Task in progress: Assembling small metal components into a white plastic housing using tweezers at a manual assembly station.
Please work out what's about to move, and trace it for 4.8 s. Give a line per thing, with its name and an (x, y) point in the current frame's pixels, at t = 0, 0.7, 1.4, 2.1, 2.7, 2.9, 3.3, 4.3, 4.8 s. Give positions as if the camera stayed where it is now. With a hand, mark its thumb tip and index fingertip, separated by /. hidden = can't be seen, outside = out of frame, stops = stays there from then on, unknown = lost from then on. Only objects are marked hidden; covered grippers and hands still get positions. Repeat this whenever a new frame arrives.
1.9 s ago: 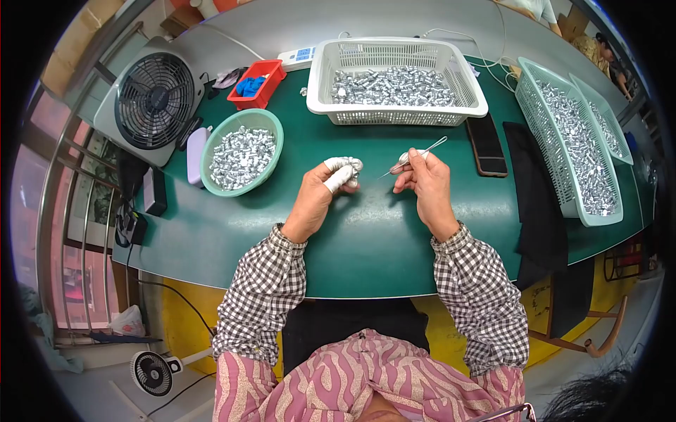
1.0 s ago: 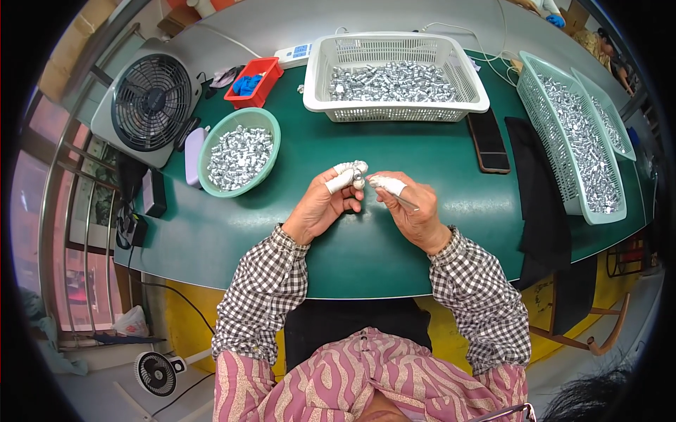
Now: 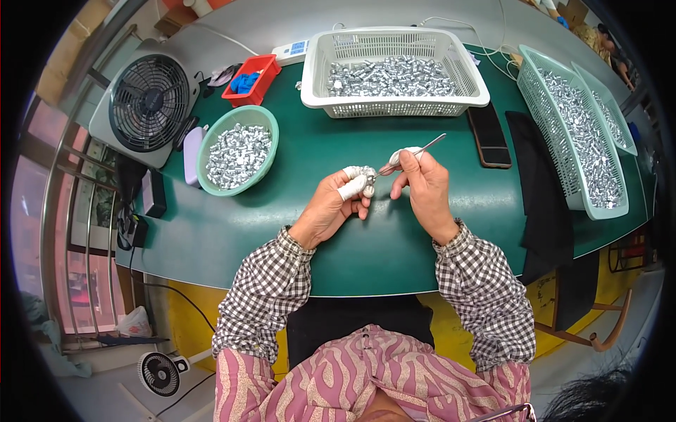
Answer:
thin metal tool with looped handle: (411, 157) (412, 153) (412, 149) (420, 137) (423, 134) (425, 131) (427, 131) (423, 136) (419, 149)
small silver metal part: (370, 180) (333, 156) (330, 168) (334, 162) (345, 136) (348, 85) hidden hidden hidden
left hand: (364, 178)/(372, 178) (331, 157)/(333, 153) (333, 176)/(330, 168) (326, 161)/(340, 159) (340, 135)/(347, 132) (349, 100)/(350, 92) (351, 90)/(349, 80) (265, 127)/(262, 123) (326, 157)/(344, 149)

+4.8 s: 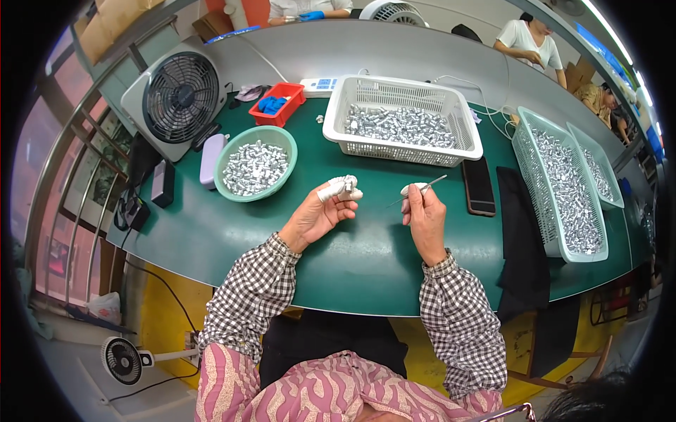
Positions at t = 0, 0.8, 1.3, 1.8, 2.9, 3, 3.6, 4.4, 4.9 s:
thin metal tool with looped handle: (417, 191) (400, 213) (387, 229) (384, 228) (371, 231) stops
small silver metal part: (349, 186) (358, 201) (356, 202) (359, 206) stops
left hand: (337, 185)/(353, 181) (349, 200)/(363, 195) (349, 200)/(361, 197) (348, 198)/(367, 206) (355, 205)/(372, 210) (356, 205)/(374, 211) (354, 204)/(372, 209) stops

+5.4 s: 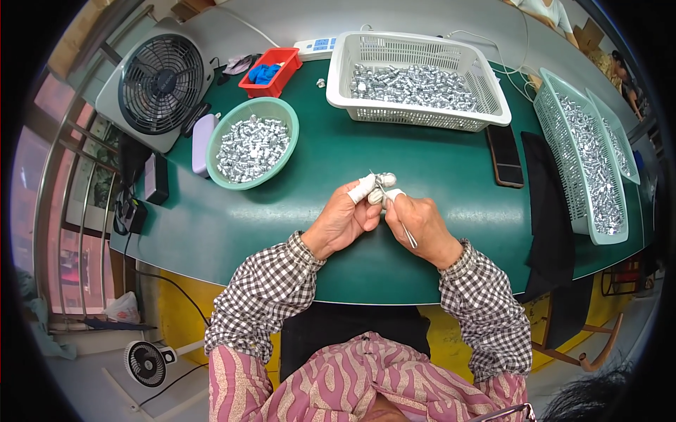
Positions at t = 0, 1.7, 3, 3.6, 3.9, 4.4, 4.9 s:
thin metal tool with looped handle: (394, 210) (402, 208) (411, 191) (427, 174) (418, 178) (433, 164) (435, 163)
small silver metal part: (378, 184) (377, 185) (381, 192) (387, 189) (384, 190) (361, 163) (374, 197)
left hand: (365, 176)/(387, 178) (371, 179)/(385, 181) (375, 187)/(386, 190) (382, 191)/(391, 194) (380, 188)/(388, 192) (363, 170)/(366, 164) (373, 198)/(368, 188)
right hand: (387, 210)/(399, 215) (393, 202)/(391, 192) (397, 194)/(396, 195) (410, 179)/(407, 188) (407, 180)/(404, 189) (425, 162)/(417, 173) (427, 162)/(419, 173)

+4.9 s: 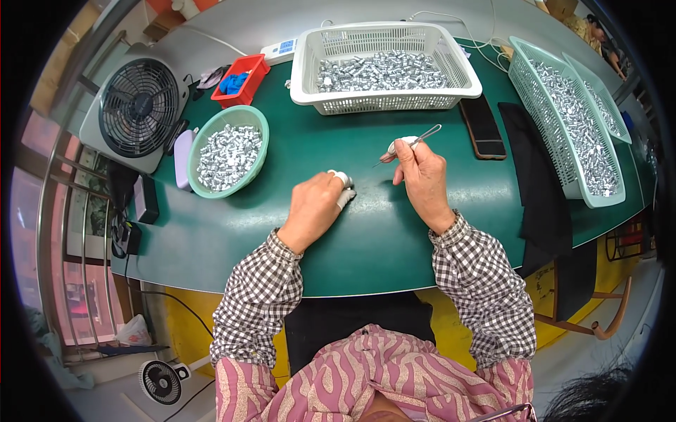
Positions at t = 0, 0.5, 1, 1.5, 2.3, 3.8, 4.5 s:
thin metal tool with looped handle: (408, 146) (406, 152) (392, 179) (384, 180) (380, 187) (370, 198) (366, 196)
small silver metal part: (352, 188) (343, 170) (340, 164) (345, 167) (340, 165) (327, 155) (323, 159)
left hand: (351, 189)/(345, 179) (340, 171)/(345, 166) (345, 172)/(346, 157) (348, 176)/(350, 160) (328, 161)/(342, 155) (319, 157)/(340, 153) (313, 157)/(331, 155)
right hand: (399, 145)/(393, 157) (394, 153)/(389, 161) (378, 174)/(371, 170) (372, 180)/(367, 173) (371, 183)/(365, 180) (363, 199)/(378, 204) (367, 198)/(362, 185)

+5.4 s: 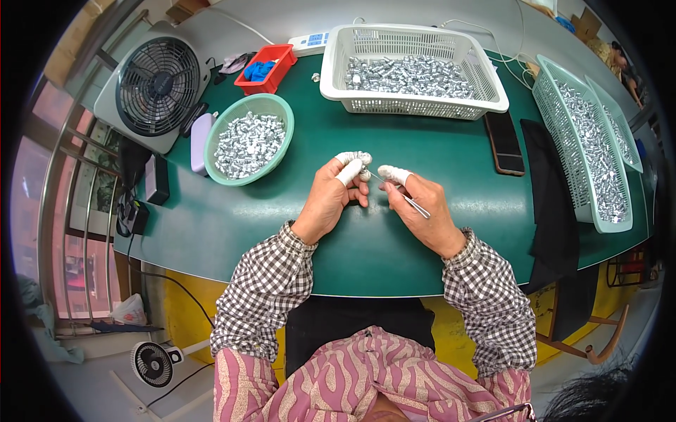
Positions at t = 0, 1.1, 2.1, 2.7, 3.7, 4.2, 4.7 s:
thin metal tool with looped handle: (397, 192) (409, 164) (408, 152) (434, 127) (445, 129) (442, 130) (443, 139)
left hand: (358, 162)/(370, 162) (361, 172)/(368, 170) (354, 169)/(359, 164) (345, 170)/(345, 162) (352, 151)/(343, 145) (366, 73)/(363, 68) (294, 80)/(292, 68)
right hand: (390, 189)/(385, 178) (397, 161)/(388, 182) (401, 147)/(388, 170) (431, 124)/(416, 138) (445, 122)/(431, 138) (441, 123)/(427, 139) (444, 133)/(433, 147)

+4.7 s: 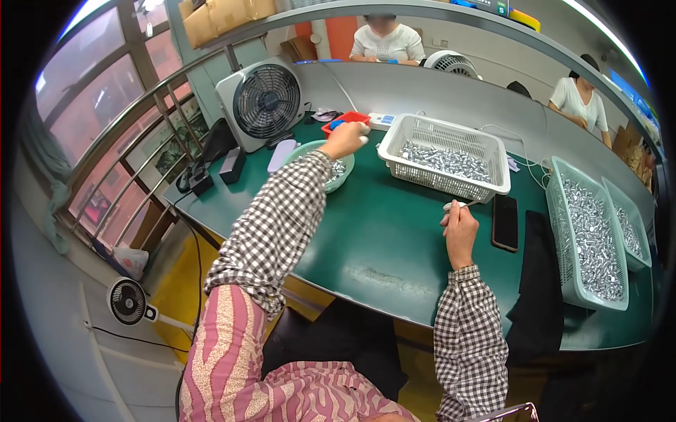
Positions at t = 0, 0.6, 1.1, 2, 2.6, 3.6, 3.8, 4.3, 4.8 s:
thin metal tool with looped handle: (455, 209) (455, 212) (443, 215) (435, 225) (429, 233) (425, 235) stops
small silver metal part: hidden hidden (379, 181) (399, 207) (399, 210) (403, 217) (404, 218) (403, 220) (403, 205)
left hand: (365, 142)/(367, 133) (310, 163)/(312, 160) (377, 185)/(382, 183) (396, 208)/(405, 206) (394, 209)/(401, 207) (401, 221)/(405, 214) (402, 222)/(404, 215) (402, 224)/(404, 216) (398, 205)/(403, 200)
right hand: (456, 203)/(447, 215) (451, 208)/(445, 219) (438, 212)/(431, 218) unknown

